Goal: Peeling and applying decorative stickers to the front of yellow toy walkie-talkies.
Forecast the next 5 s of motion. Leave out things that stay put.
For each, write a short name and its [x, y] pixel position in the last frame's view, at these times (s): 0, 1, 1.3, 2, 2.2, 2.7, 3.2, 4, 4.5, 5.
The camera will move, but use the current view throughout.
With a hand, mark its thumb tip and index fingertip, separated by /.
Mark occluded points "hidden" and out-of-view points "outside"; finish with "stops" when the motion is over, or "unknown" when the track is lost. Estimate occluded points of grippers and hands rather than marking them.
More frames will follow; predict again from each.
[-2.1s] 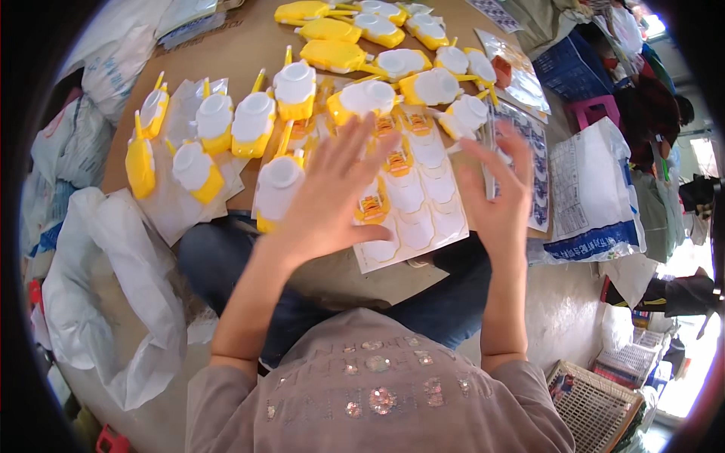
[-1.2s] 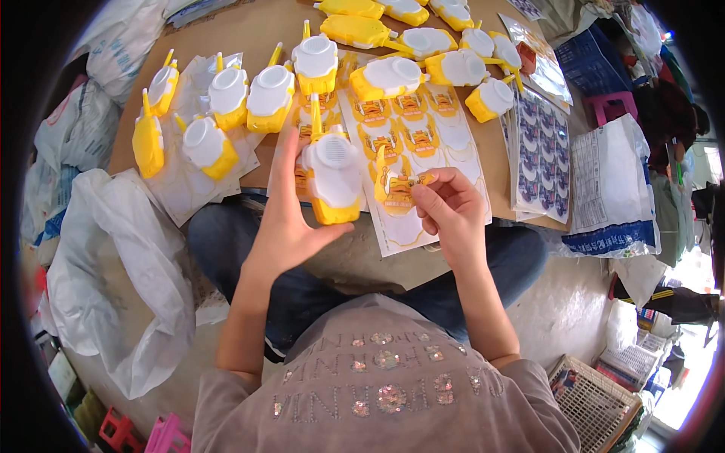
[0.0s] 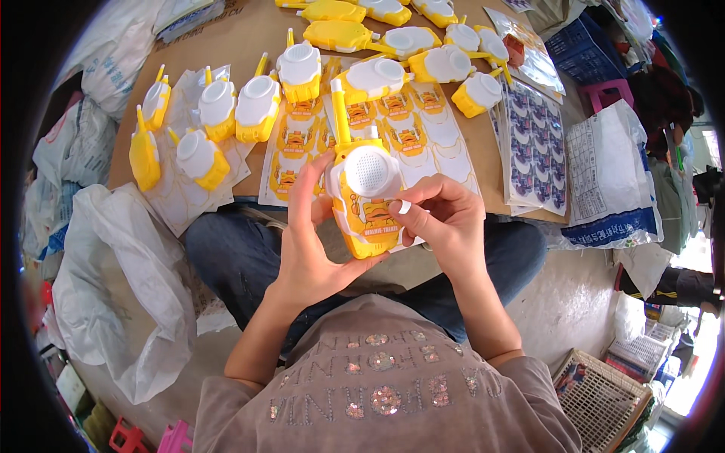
yellow and white toy walkie-talkie: [367, 198] [364, 200] [364, 199] [362, 198] [346, 184] [371, 178] [368, 204] [100, 285] hidden hidden
yellow cartoon sticker: [373, 216] [371, 218] [371, 217] [367, 216] [354, 201] [374, 198] [368, 227] [112, 299] hidden hidden
left hand: [387, 252]/[312, 162] [389, 254]/[318, 164] [388, 254]/[318, 164] [382, 249]/[317, 167] [373, 234]/[295, 155] [364, 223]/[321, 136] [340, 195]/[334, 183] [75, 300]/[79, 292] [294, 163]/[299, 129] [375, 162]/[378, 148]
right hand: [395, 210]/[401, 203] [394, 210]/[395, 203] [393, 209]/[395, 203] [387, 210]/[389, 199] [385, 215]/[398, 171] [378, 222]/[408, 136] [394, 209]/[395, 172] [442, 138]/[434, 123] [403, 168]/[403, 141] [395, 166]/[395, 155]

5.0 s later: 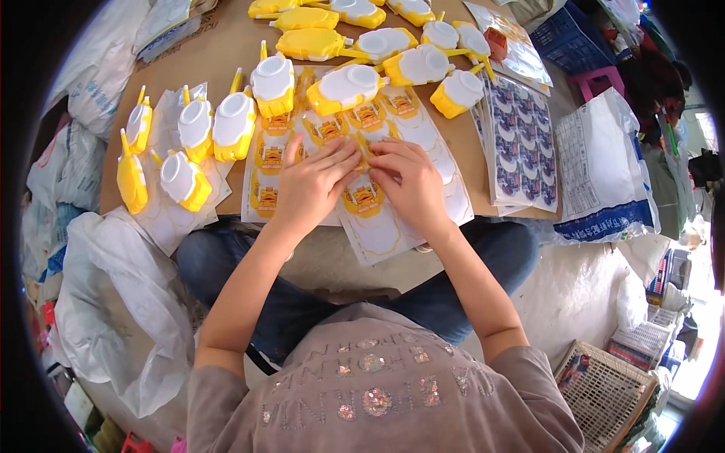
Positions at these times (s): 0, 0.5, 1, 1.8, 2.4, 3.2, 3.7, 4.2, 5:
yellow and white toy walkie-talkie: [185, 181] [185, 181] [185, 181] [185, 181] [185, 181] [185, 181] [183, 183] [193, 187] [330, 216]
yellow cartoon sticker: [364, 198] [364, 198] [364, 198] [364, 198] [364, 198] [359, 197] [387, 176] [410, 159] [335, 244]
white sheet of yellow stickers: [385, 178] [381, 179] [379, 175] [381, 177] [384, 173] [382, 161] [386, 170] stops
left hand: [354, 172]/[356, 157] [360, 212]/[357, 158] [364, 212]/[358, 159] [365, 215]/[356, 157] [366, 222]/[356, 148] [364, 211]/[348, 131] [204, 202]/[152, 158] [215, 209]/[152, 179] [351, 270]/[251, 178]
right hand: [375, 174]/[374, 163] [382, 197]/[378, 185] [383, 192]/[376, 179] [384, 190]/[386, 170] [392, 199]/[394, 178] [372, 183]/[379, 176] [433, 166]/[441, 151] [426, 164]/[434, 159] [373, 229]/[386, 220]

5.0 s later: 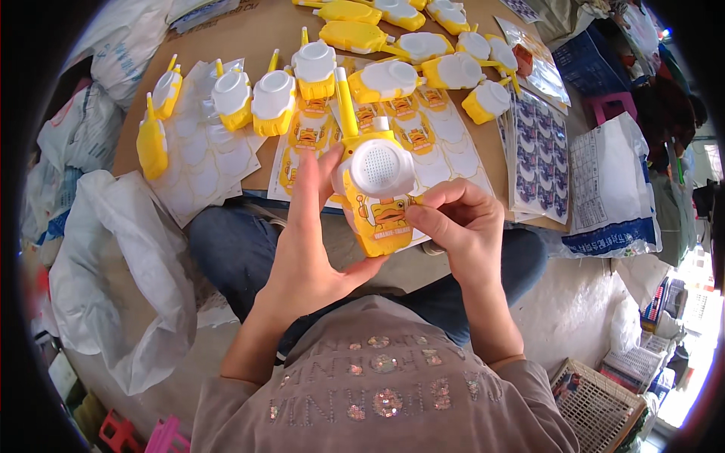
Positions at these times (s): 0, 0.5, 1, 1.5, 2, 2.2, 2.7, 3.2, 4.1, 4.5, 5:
yellow and white toy walkie-talkie: [377, 193] [378, 193] [378, 194] [379, 195] [380, 195] [381, 195] [382, 195] [379, 190] [373, 181] [399, 179] [374, 200]
yellow cartoon sticker: [384, 217] [383, 217] [384, 215] [385, 216] [386, 215] [387, 214] [388, 215] [389, 215] [381, 197] [400, 201] [372, 226]
right hand: [412, 212]/[424, 206] [406, 211]/[421, 210] [407, 212]/[423, 211] [409, 215]/[424, 213] [410, 214]/[426, 212] [410, 216]/[427, 212] [409, 218]/[427, 212] [411, 214]/[427, 212] [402, 205]/[469, 123] [413, 193]/[421, 141] [404, 196]/[408, 173]

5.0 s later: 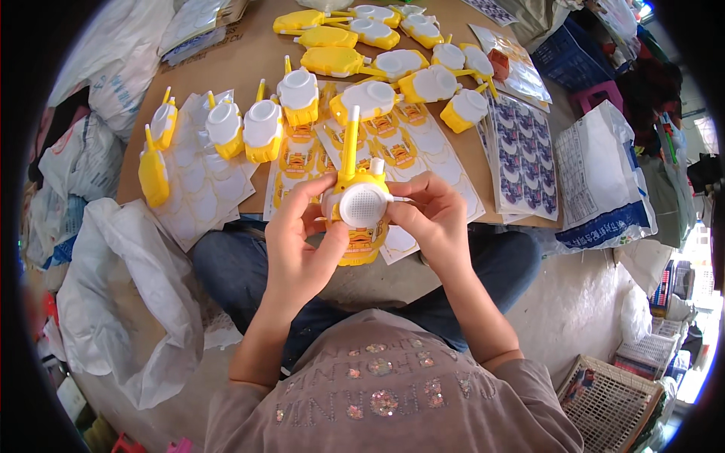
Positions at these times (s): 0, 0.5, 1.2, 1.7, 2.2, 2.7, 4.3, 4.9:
yellow and white toy walkie-talkie: [359, 215] [146, 254] hidden hidden hidden hidden hidden hidden
yellow cartoon sticker: [359, 239] [158, 283] hidden hidden hidden hidden hidden hidden
yellow cartoon sticker: [399, 152] [399, 152] [399, 152] [399, 152] [399, 152] [394, 154] [384, 106] [379, 107]
left hand: [343, 227]/[331, 179] [101, 266]/[97, 245] [378, 139]/[394, 124] [390, 140]/[392, 127] [391, 138]/[393, 123] [400, 193]/[370, 129] [357, 160]/[359, 150] [369, 194]/[359, 144]
right hand: [387, 209]/[390, 187] [344, 231]/[341, 198] [400, 139]/[397, 118] [405, 141]/[403, 128] [416, 162]/[413, 143] [406, 163]/[404, 153] [379, 157]/[393, 102] [384, 171]/[382, 126]

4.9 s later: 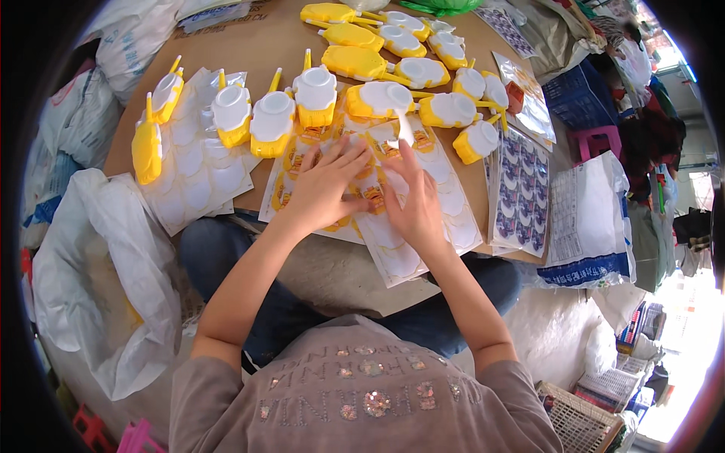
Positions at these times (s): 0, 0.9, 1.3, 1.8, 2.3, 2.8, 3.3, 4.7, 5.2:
yellow and white toy walkie-talkie: [272, 123] [272, 123] [272, 123] [278, 115] [289, 159] [356, 221] [359, 221] stops
yellow cartoon sticker: [404, 128] [414, 122] [394, 121] [526, 95] [516, 143] [475, 149] [463, 144] [447, 144] [443, 143]
yellow cartoon sticker: [373, 198] [373, 198] [370, 202] [370, 214] [371, 228] [371, 245] [362, 246] stops
left hand: [369, 207]/[367, 154] [372, 220]/[366, 150] [371, 218]/[366, 150] [310, 128]/[275, 90] [310, 158]/[280, 116] [364, 279]/[332, 154] [362, 276]/[335, 159] [364, 273]/[334, 164] [370, 272]/[331, 161]
right hand: [388, 188]/[398, 144] [395, 192]/[405, 141] [383, 202]/[391, 144] [440, 173]/[512, 123] [423, 215]/[512, 166] [400, 240]/[483, 169] [381, 243]/[464, 166] [381, 242]/[455, 166] [382, 243]/[451, 164]

